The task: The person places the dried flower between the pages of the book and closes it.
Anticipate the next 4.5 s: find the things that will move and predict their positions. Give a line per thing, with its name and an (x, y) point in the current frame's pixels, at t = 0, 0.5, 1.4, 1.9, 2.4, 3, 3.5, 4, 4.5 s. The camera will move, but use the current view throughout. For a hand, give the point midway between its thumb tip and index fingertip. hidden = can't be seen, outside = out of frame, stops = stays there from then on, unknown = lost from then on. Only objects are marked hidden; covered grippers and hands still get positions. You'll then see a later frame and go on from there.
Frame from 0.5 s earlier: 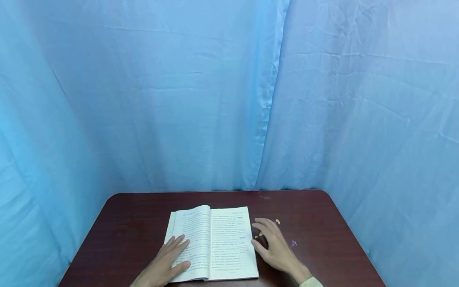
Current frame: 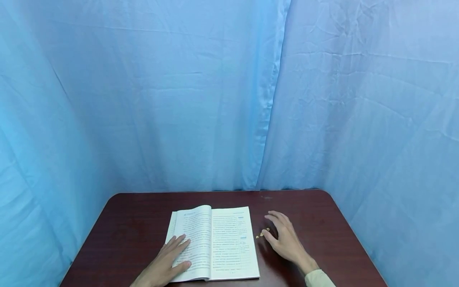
small pale dried flower: (278, 222) (278, 222) (278, 222) (278, 222) (279, 222) (279, 222) (273, 221) (248, 223) (232, 230)
right hand: (267, 222) (274, 217) (282, 215) (279, 219) (285, 221) (286, 224) (281, 224) (257, 225) (240, 232)

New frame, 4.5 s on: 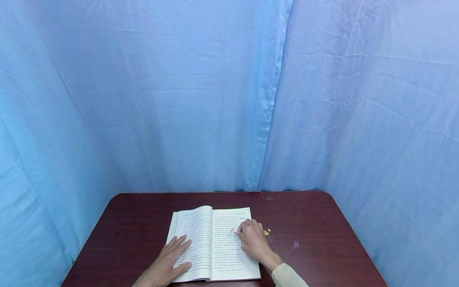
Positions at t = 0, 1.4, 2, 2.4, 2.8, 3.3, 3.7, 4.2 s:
right hand: (241, 233) (244, 221) (250, 215) (249, 213) stops

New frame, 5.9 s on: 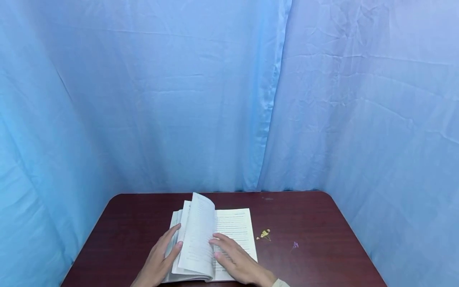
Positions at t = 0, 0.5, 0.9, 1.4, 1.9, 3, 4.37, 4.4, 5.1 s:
left hand: (186, 230) (180, 227) (185, 229) (197, 247) stops
right hand: (217, 246) (212, 253) (209, 257) (213, 258) (243, 242) (282, 238) (273, 238) stops

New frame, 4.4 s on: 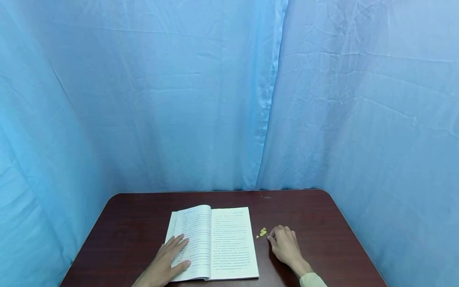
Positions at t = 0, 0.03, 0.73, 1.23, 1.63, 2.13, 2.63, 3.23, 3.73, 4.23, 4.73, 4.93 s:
yellow dried flower sprig: (263, 233) (263, 233) (265, 229) (243, 228) (230, 231) (228, 235) stops
right hand: (272, 237) (272, 237) (273, 234) (253, 233) (239, 236) (236, 239) (238, 237) (245, 229) (246, 218) (244, 211) stops

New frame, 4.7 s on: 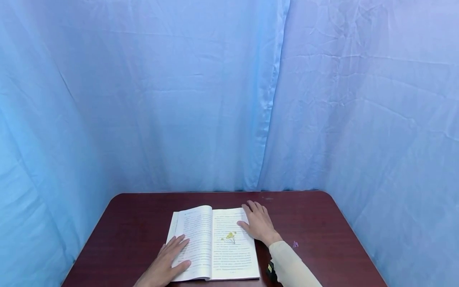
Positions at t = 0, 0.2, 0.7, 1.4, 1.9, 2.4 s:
right hand: (244, 212) (245, 211) (246, 211) (243, 205) (246, 217) (251, 228)

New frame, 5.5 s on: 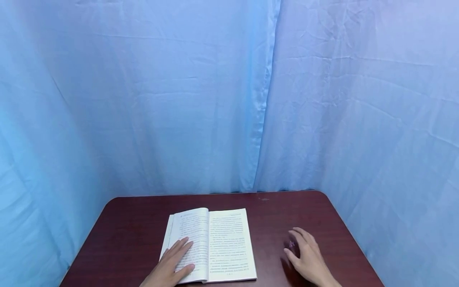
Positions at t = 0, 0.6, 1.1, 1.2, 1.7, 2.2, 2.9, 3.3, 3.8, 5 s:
purple dried flower: (291, 244) (291, 244) (294, 244) (294, 244) (295, 244) (293, 246) (293, 242) (284, 240) (259, 236) (224, 237)
right hand: (289, 239) (296, 247) (294, 246) (296, 246) (302, 248) (302, 249) (303, 246) (293, 243) (269, 239) (234, 235)

